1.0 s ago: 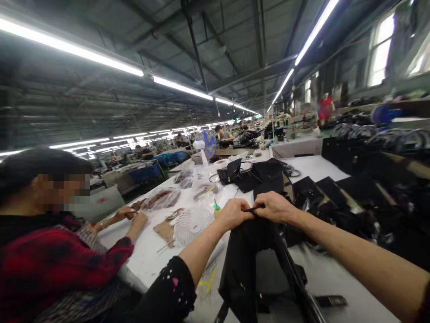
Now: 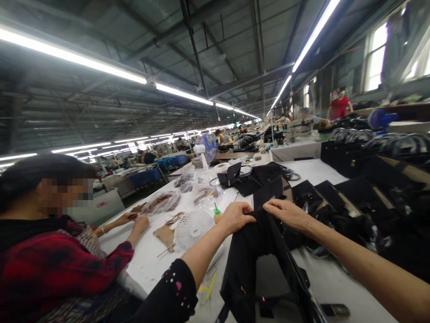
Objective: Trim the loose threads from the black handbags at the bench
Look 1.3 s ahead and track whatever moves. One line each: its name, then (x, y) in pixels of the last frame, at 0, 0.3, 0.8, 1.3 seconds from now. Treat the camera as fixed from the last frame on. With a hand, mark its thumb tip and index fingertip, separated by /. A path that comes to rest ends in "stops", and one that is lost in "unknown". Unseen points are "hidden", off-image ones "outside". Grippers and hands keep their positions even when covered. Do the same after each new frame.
black handbag with tan lining: (261, 267) (271, 265) (290, 271) (294, 272)
left hand: (256, 220)/(253, 217) (260, 212)/(258, 215) (274, 214)/(266, 214) (272, 211)/(267, 213)
right hand: (264, 206)/(265, 214) (272, 223)/(268, 213) (293, 227)/(298, 235) (286, 217)/(290, 223)

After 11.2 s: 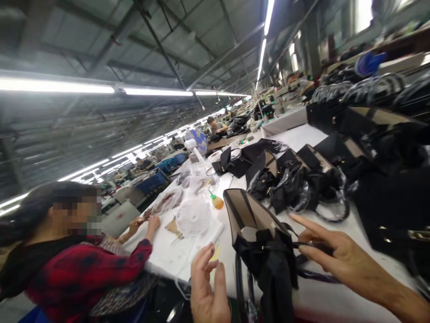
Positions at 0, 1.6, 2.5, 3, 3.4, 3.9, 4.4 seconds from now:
black handbag with tan lining: (263, 256) hidden (276, 237) (277, 247) (277, 248) (278, 249) (278, 240)

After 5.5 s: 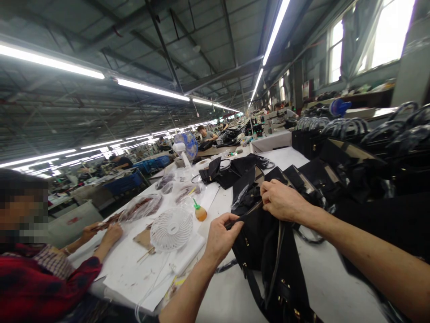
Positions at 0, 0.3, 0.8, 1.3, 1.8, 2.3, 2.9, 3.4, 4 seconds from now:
black handbag with tan lining: (270, 258) (271, 260) (272, 257) (273, 259) (276, 250) (274, 247) (273, 246) (279, 250) (273, 247)
left hand: (241, 222)/(241, 224) (243, 222)/(246, 218) (245, 220)/(250, 217) (249, 221)/(252, 218) (259, 210)/(260, 215) (260, 212)/(262, 213) (267, 203)/(267, 202) (271, 203)/(275, 199) (270, 199)/(269, 203)

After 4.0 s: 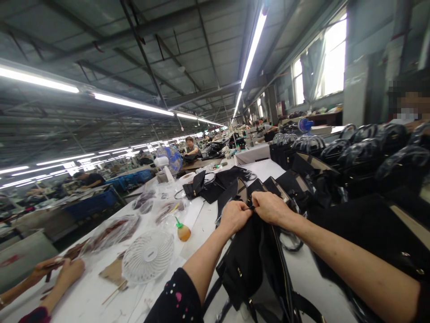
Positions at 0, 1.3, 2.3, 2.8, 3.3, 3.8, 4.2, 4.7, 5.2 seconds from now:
left hand: (250, 213)/(250, 216) (243, 223)/(243, 224) (247, 215)/(244, 218) (247, 214)/(243, 217) (245, 213)/(240, 216) (234, 214)/(233, 217) (234, 212)/(233, 215) (228, 221)/(228, 208) (222, 221)/(223, 216)
right hand: (260, 209)/(256, 208) (276, 233)/(277, 219) (278, 221)/(280, 219) (273, 217)/(276, 220) (259, 214)/(263, 217) (255, 214)/(259, 217) (256, 215)/(261, 220) (242, 218)/(245, 221) (247, 217)/(250, 220)

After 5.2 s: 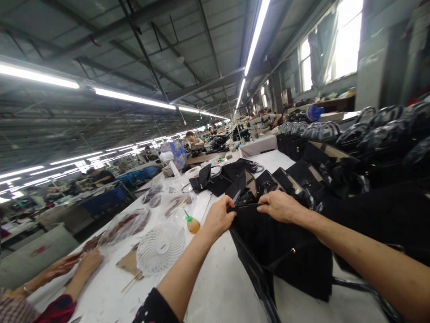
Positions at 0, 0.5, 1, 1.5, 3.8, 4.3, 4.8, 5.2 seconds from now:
black handbag with tan lining: (279, 251) (281, 250) (282, 250) (281, 252) (250, 229) (253, 278) (249, 285) (248, 282)
left hand: (233, 213)/(234, 208) (238, 209)/(241, 207) (238, 209)/(239, 206) (237, 208)/(237, 205) (209, 249)/(211, 232) (218, 262)/(218, 246) (217, 255)/(210, 244) (218, 254)/(212, 247)
right hand: (260, 209)/(263, 212) (260, 208)/(263, 211) (262, 207)/(264, 210) (248, 209)/(249, 208) (279, 215)/(276, 225) (262, 209)/(260, 204) (228, 243)/(238, 246) (230, 231)/(238, 235)

